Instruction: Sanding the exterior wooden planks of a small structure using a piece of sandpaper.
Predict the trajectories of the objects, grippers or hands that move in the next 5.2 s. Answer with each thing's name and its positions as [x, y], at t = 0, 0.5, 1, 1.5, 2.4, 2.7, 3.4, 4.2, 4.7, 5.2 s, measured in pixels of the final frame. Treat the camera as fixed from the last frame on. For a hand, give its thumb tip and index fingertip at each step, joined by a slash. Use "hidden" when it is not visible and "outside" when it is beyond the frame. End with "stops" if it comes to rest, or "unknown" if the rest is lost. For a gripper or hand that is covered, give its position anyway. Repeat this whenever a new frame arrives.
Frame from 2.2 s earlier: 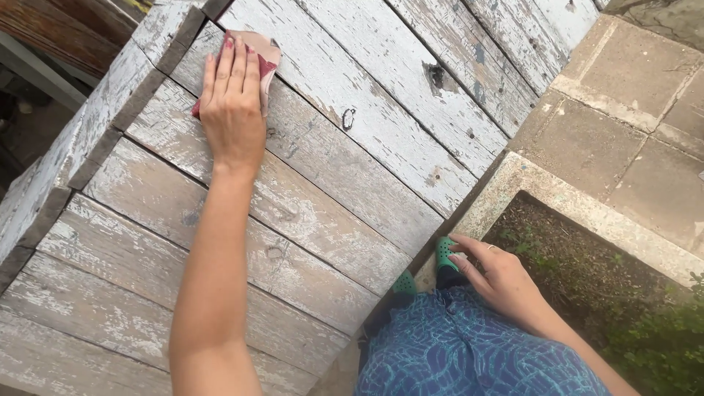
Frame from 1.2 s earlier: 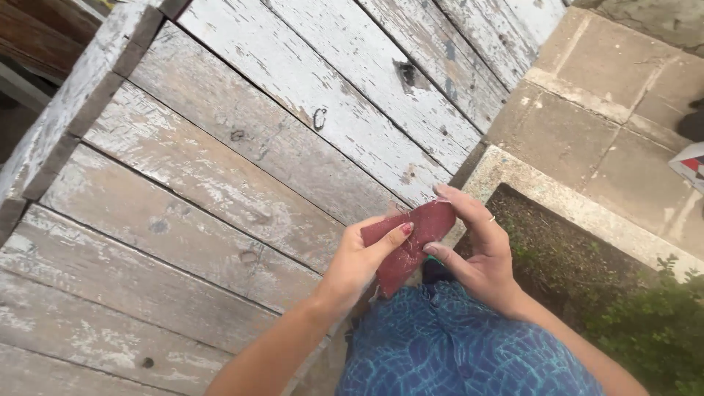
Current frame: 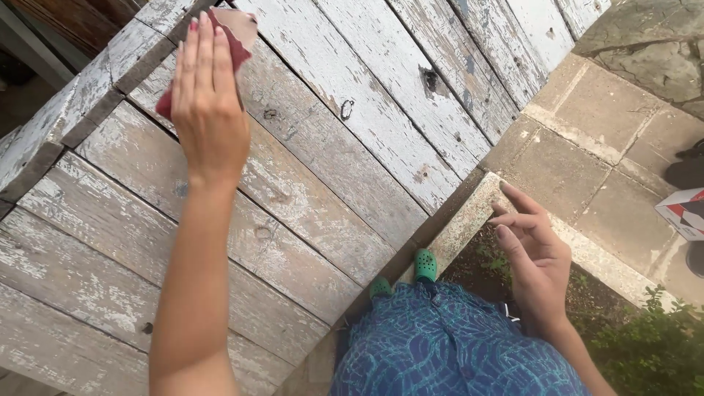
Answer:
red-brown sandpaper sheet: [211, 59] [200, 104] [315, 157] [321, 142] [390, 219] [382, 207] [384, 205] [371, 229] [282, 152] [383, 223]
left hand: [224, 89]/[228, 38] [244, 117]/[230, 99] [306, 168]/[318, 143] [339, 159]/[337, 135] [393, 222]/[397, 206] [389, 219]/[393, 201] [396, 216]/[396, 199] [372, 228]/[377, 212] [312, 169]/[311, 149] [388, 226]/[390, 208]
right hand: [496, 231]/[491, 224] [487, 246]/[477, 232] [457, 252]/[446, 236] [470, 260]/[462, 239] [472, 291]/[478, 262] [483, 303]/[490, 275] [481, 326]/[491, 300] [483, 322]/[494, 298] [494, 308]/[506, 287] [489, 300]/[501, 280]

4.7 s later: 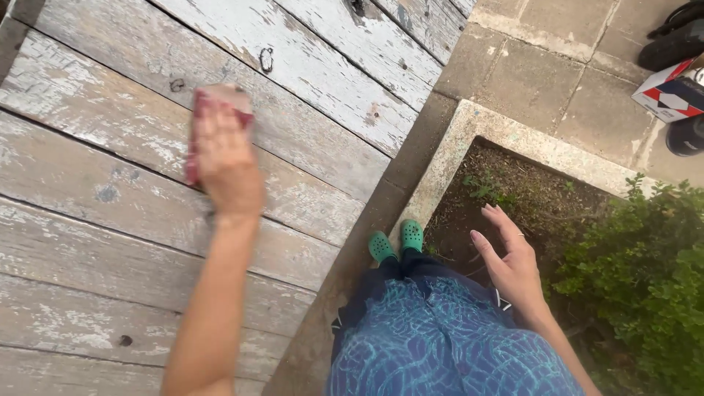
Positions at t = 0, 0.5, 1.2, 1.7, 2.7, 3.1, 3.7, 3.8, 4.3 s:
red-brown sandpaper sheet: [219, 129] [348, 179] [343, 185] [229, 131] [327, 152] [315, 166] [350, 138] [356, 115] [214, 44]
left hand: [258, 140]/[250, 117] [355, 181]/[352, 162] [352, 184]/[351, 167] [269, 135]/[260, 113] [323, 157]/[322, 136] [336, 176]/[335, 154] [338, 149]/[331, 134] [345, 174]/[334, 161] [333, 299]/[310, 291]
right hand: [473, 238]/[483, 215] [467, 232]/[478, 209] [447, 214]/[456, 189] [448, 168]/[455, 144] [447, 155]/[451, 133] [448, 156]/[452, 135] [364, 137]/[352, 119] [362, 119]/[354, 89] [210, 102]/[174, 64]

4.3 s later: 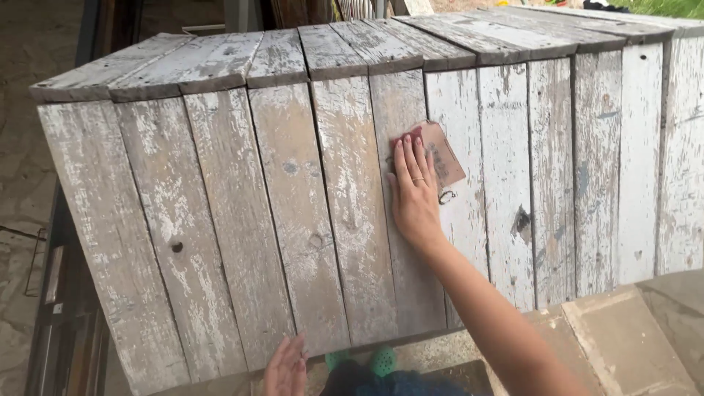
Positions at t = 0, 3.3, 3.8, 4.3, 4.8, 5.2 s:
red-brown sandpaper sheet: [429, 157] [389, 120] [393, 125] [405, 146] [403, 245] [399, 256]
left hand: [300, 367]/[290, 341] [301, 373]/[269, 328] [292, 387]/[271, 339] [312, 367]/[289, 342] [310, 391]/[267, 347] [290, 387]/[285, 338]
right hand: [389, 176]/[397, 143] [378, 141]/[373, 113] [380, 155]/[376, 128] [392, 149]/[388, 122] [389, 263]/[391, 233] [372, 273]/[382, 235]

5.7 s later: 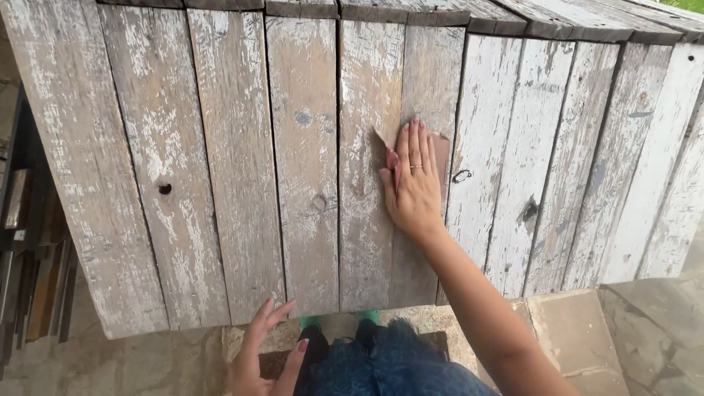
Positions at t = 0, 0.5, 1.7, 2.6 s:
red-brown sandpaper sheet: [416, 157] [424, 174] [424, 174] [433, 162]
left hand: [306, 336]/[273, 293] [314, 349]/[273, 304] outside outside
right hand: [382, 177]/[402, 138] [384, 202]/[398, 161] [426, 198]/[404, 179] [432, 194]/[413, 177]

